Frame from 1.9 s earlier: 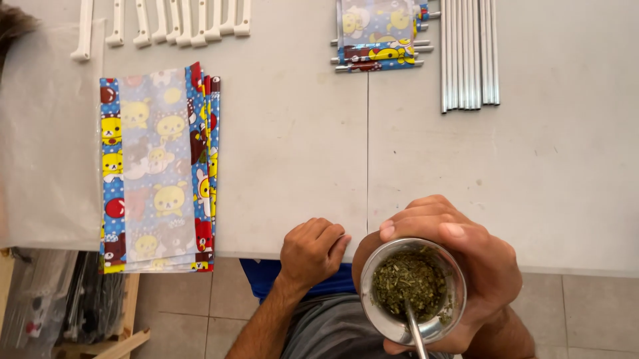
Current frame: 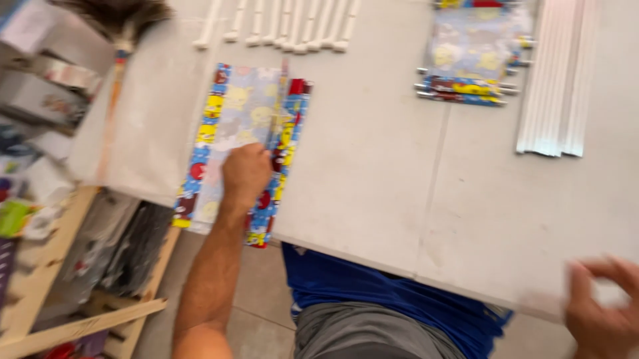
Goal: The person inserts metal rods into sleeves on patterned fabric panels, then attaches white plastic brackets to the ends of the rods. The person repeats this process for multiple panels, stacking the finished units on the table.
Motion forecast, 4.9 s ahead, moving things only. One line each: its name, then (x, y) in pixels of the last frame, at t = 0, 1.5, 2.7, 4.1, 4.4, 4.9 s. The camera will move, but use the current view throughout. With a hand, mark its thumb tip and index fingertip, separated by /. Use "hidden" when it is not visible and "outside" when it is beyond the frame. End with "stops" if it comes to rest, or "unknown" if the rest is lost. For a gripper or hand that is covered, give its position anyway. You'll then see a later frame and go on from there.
blue cartoon bear fabric panel: (238, 150) (337, 196) (350, 184) (319, 180) (350, 187) (370, 174)
silver metal rod: hidden outside (573, 223) (458, 167) (393, 148) (396, 128)
left hand: (271, 153)/(263, 159) (310, 239)/(315, 240) (427, 158)/(436, 159) (421, 164)/(418, 157) (465, 170)/(458, 163) (480, 144)/(481, 137)
right hand: (561, 251)/(594, 246) (609, 249)/(571, 240) (568, 241)/(572, 234) (535, 191)/(545, 182) (522, 150)/(516, 142) (543, 156)/(560, 144)

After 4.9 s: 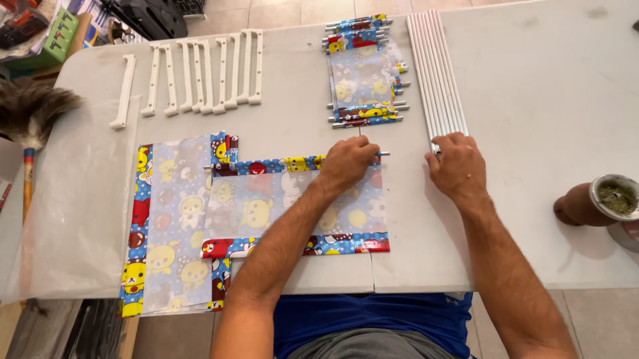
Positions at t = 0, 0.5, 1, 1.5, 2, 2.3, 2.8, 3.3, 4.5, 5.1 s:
blue cartoon bear fabric panel: (297, 206) (288, 204) (288, 204) (289, 210) (274, 200) (275, 201) (275, 202) (289, 203) (314, 216) (332, 204)
silver metal rod: (297, 163) (282, 173) (282, 173) (282, 173) (282, 173) (282, 173) (282, 173) (282, 173) (282, 173) (323, 265)
silver metal rod: hidden (421, 84) (438, 95) (439, 139) (457, 257) (468, 263) (460, 261) (459, 267) (318, 232) (345, 157)
left hand: (378, 157)/(377, 151) (371, 199)/(373, 187) (337, 271)/(335, 258) (364, 251)/(364, 243) (331, 234)/(333, 231) (329, 233)/(331, 229) (334, 238)/(334, 237) (344, 249)/(352, 251) (320, 278)/(322, 289) (228, 240)/(224, 230)
right hand: (426, 154)/(434, 142) (428, 150)/(446, 158) (443, 155)/(434, 159) (451, 185)/(439, 172) (484, 268)/(481, 260) (491, 271)/(488, 263) (501, 274)/(503, 264) (479, 271)/(476, 263) (417, 248)/(421, 241) (463, 174)/(466, 168)

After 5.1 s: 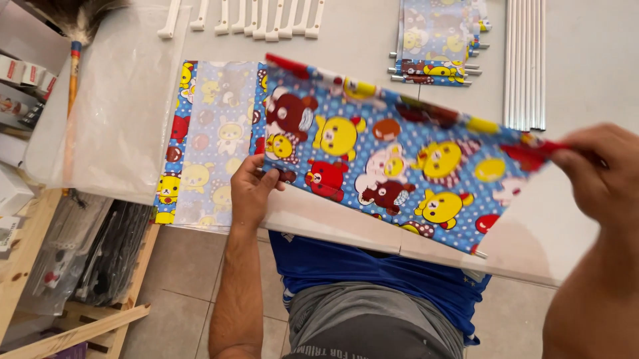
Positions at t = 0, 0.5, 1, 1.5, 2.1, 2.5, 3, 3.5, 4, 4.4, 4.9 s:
blue cartoon bear fabric panel: (391, 155) (368, 146) (374, 150) stops
silver metal rod: (371, 213) (368, 184) (368, 202) stops
silver metal rod: (419, 106) (384, 101) (403, 102) (403, 102) (403, 102) (403, 102) (402, 110) (409, 107) stops
white plastic bracket: (162, 11) (162, 11) (162, 11) (162, 11) (205, 45) (413, 222) (549, 213) (533, 193) (529, 189) (525, 189) (524, 194)
left hand: (278, 169)/(274, 159) (272, 156)/(278, 162) (199, 93)/(188, 87) (145, 25)/(130, 16) (131, 74)/(157, 90) (441, 167)/(446, 184) (503, 128)/(503, 118) (528, 116)/(516, 121) (529, 112)/(520, 114) (529, 112)/(521, 117) (527, 112)/(520, 121)
right hand: (551, 149)/(558, 143) (459, 116)/(460, 109) unknown

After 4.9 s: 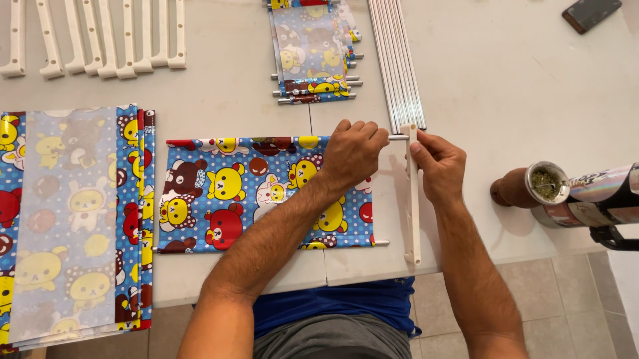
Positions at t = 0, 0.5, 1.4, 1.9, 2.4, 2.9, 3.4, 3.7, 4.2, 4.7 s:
blue cartoon bear fabric panel: (267, 194) (265, 196) (266, 198) (272, 190) (271, 184) (262, 186) (268, 179) stops
silver metal rod: (271, 247) (271, 247) (271, 247) (271, 247) (280, 238) (273, 235) (282, 236) (278, 231) stops
silver metal rod: (290, 143) (288, 145) (284, 146) (288, 138) (290, 136) (274, 139) (274, 135) (271, 141) stops
white plastic bracket: (412, 194) (422, 194) (419, 194) (409, 183) (404, 181) (394, 172) (393, 164) (389, 173) stops
left hand: (383, 136)/(382, 143) (378, 133)/(384, 144) (378, 133)/(386, 140) (378, 127)/(380, 136) (383, 235)/(380, 227) (375, 224)/(373, 218) (390, 226)/(384, 223) stops
right hand: (414, 143)/(415, 131) (417, 142)/(421, 128) (412, 138)/(413, 129) (405, 194)/(417, 155) (406, 218)/(413, 184) (399, 240)/(411, 210) (395, 238)/(408, 210) (393, 238)/(405, 214) (394, 232)/(406, 215) (395, 238)/(401, 216)

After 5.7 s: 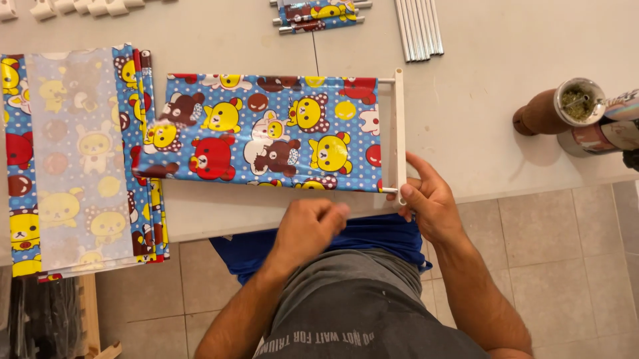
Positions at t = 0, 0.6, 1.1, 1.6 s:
silver metal rod: (265, 182) (270, 184) (275, 191) (276, 190)
left hand: (349, 205)/(340, 222) (366, 193)/(366, 185) (385, 193)/(382, 188) (387, 188)/(379, 191)
right hand: (405, 188)/(405, 157) (412, 194)/(411, 172) (397, 212)/(408, 167) (400, 207)/(404, 177)

